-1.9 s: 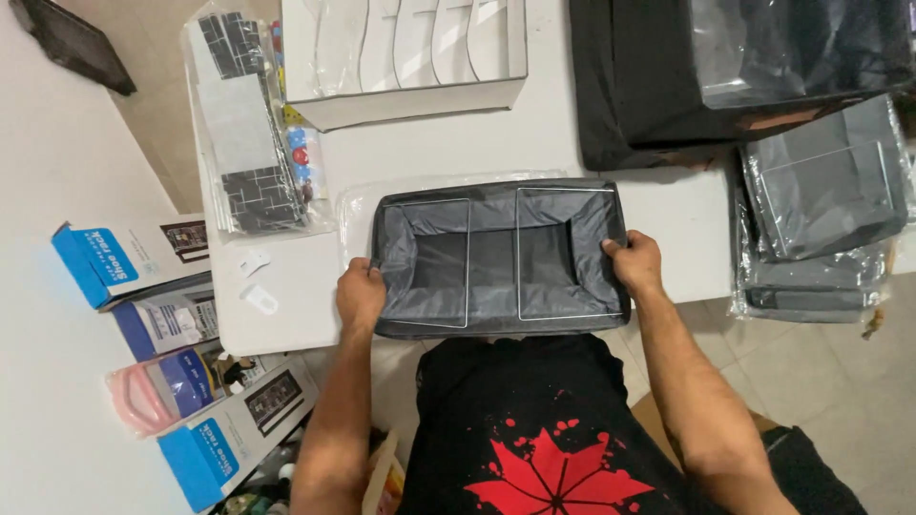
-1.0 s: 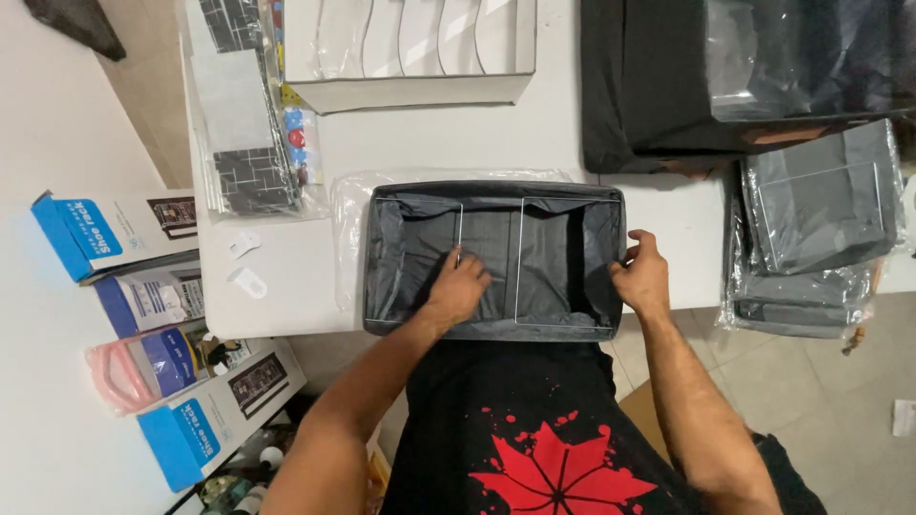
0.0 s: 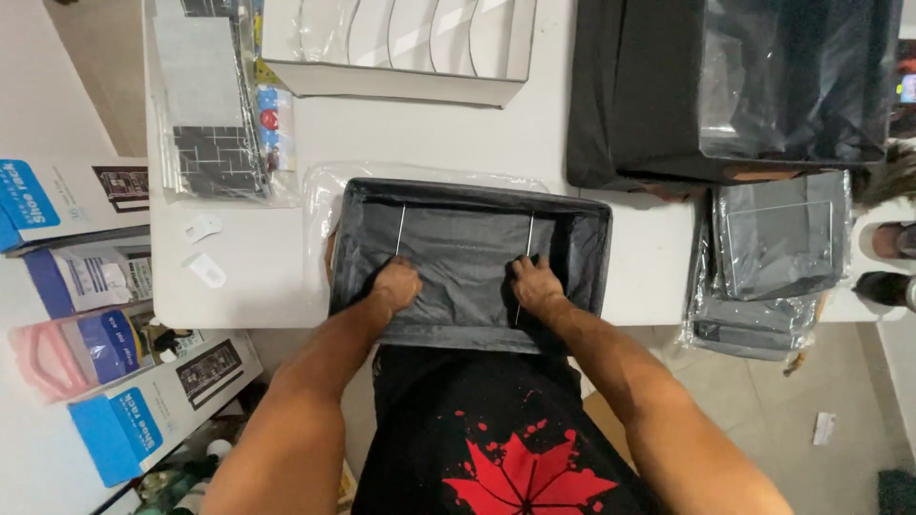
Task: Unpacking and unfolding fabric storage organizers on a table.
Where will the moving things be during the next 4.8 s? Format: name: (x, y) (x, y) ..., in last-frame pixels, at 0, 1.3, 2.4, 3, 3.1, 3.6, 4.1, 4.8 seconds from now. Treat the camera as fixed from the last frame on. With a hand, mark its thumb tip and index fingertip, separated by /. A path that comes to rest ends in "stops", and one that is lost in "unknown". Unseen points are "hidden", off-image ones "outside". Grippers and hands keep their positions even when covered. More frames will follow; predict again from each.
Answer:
dark gray fabric storage box: (469, 266) (470, 278) (471, 270) (470, 274) (471, 273) (476, 266) (470, 256) (495, 169)
left hand: (414, 286)/(409, 288) (402, 227)/(402, 208) (391, 251)/(395, 229) (389, 255)/(391, 233) (388, 252)/(392, 231) (390, 258)/(394, 230) (345, 271)/(342, 263) (282, 134)/(287, 130)
right hand: (521, 290)/(520, 284) (543, 280)/(548, 235) (536, 307)/(540, 306) (551, 287)/(556, 228) (551, 291)/(545, 226) (542, 281)/(541, 239) (593, 296)/(594, 293) (716, 317)/(738, 320)

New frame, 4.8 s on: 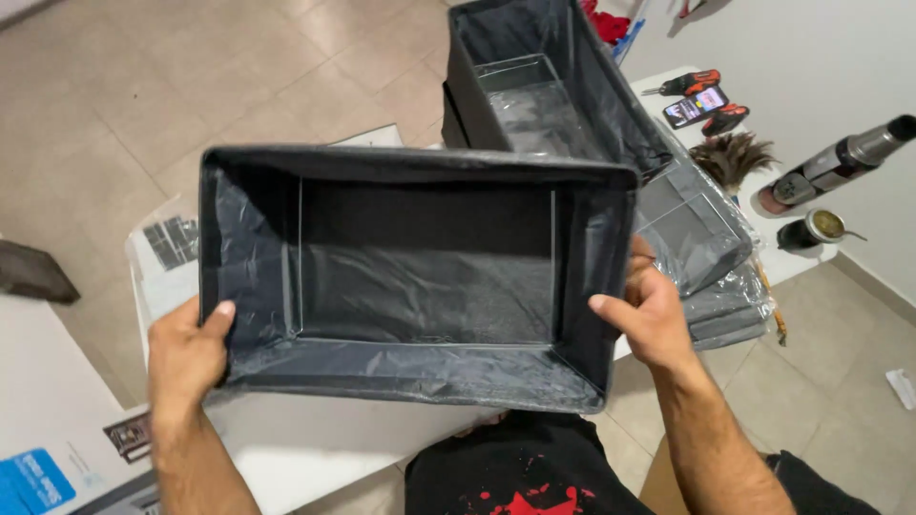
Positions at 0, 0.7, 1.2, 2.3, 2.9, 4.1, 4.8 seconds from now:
dark gray fabric storage box: (419, 275) (678, 74) (632, 42) (621, 31) (626, 76) stops
empty clear plastic bag: (300, 352) (300, 352) (300, 352) (300, 352) (300, 352) (409, 359) (388, 304)
left hand: (226, 307)/(231, 304) outside outside outside (365, 65)/(355, 19) (398, 312)/(393, 296) (352, 279)/(351, 276)
right hand: (594, 300)/(611, 294) (827, 136)/(846, 96) (668, 192)/(677, 149) (676, 134)/(670, 120) (592, 290)/(588, 284) (520, 426)/(524, 422) (501, 365)/(504, 349)

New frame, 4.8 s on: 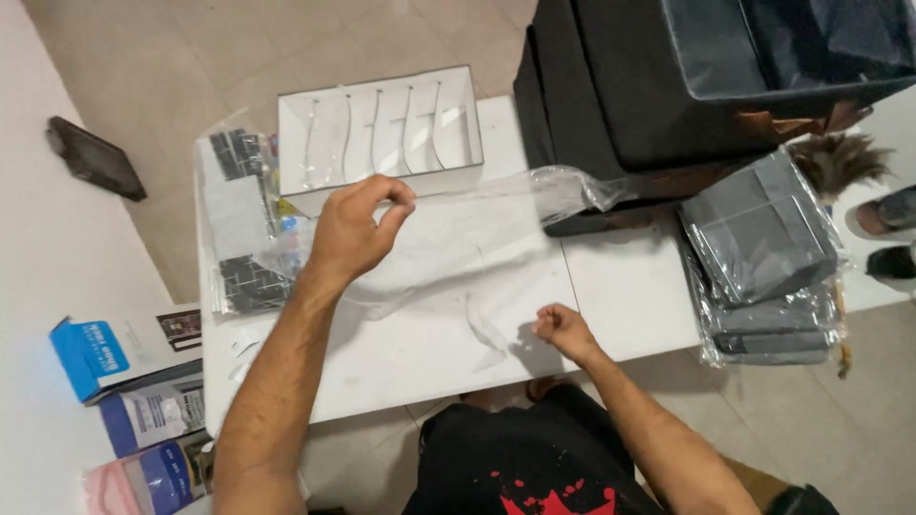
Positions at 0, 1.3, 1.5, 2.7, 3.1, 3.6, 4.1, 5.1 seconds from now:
empty clear plastic bag: (437, 243) (447, 163) (476, 139) (510, 163) (510, 179) (509, 203) (651, 226) (688, 27)
left hand: (409, 207)/(409, 203) (313, 143)/(313, 118) (302, 154)/(314, 135) (375, 174)/(328, 79) (411, 203)/(366, 114) (396, 180)/(395, 179) (507, 269)/(537, 282) (792, 179)/(795, 142)
right hand: (534, 331)/(539, 316) (570, 149)/(567, 135) (617, 150)/(602, 143) (644, 146)/(756, 0) (626, 145)/(631, 132) (633, 198)/(629, 188) (861, 102)/(863, 110) outside

